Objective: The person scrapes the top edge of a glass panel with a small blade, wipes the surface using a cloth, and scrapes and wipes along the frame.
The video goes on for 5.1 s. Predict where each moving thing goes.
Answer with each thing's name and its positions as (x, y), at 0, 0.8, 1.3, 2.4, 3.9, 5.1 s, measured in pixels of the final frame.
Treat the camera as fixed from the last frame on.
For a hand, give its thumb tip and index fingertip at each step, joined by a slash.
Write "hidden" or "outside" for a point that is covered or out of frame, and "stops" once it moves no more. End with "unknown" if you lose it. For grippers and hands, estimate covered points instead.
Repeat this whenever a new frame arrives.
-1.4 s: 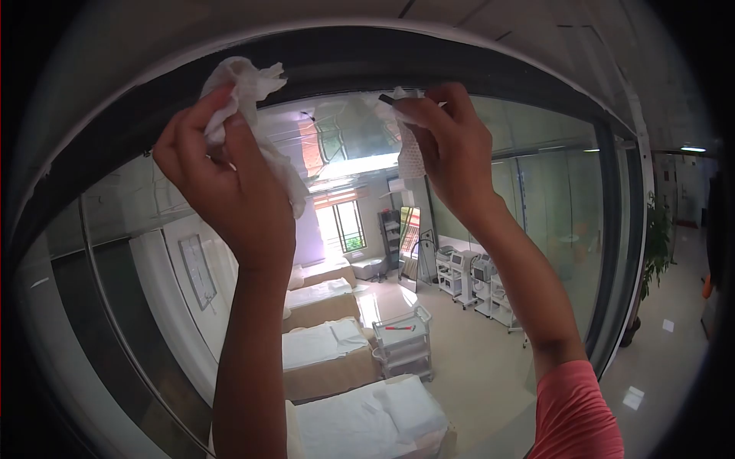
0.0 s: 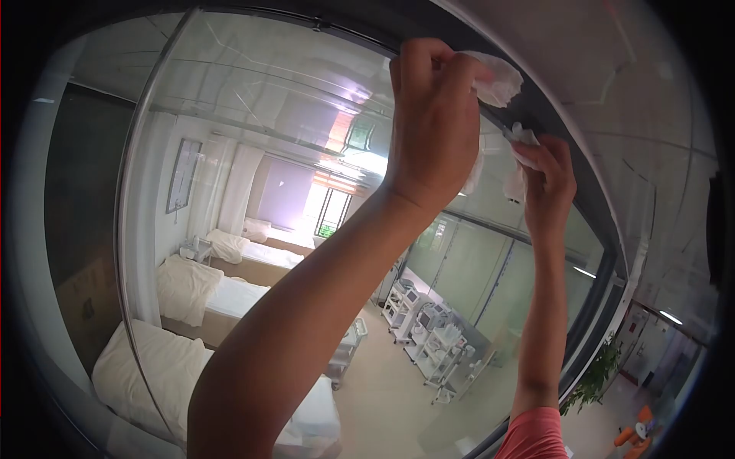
small blade with white tissue: (519, 138) (519, 142) (523, 147) (521, 150) (514, 147) (505, 135)
right hand: (530, 165)/(521, 149) (529, 166)/(523, 151) (532, 171)/(527, 158) (526, 167)/(524, 157) (521, 162)/(516, 148) (512, 159)/(508, 145)

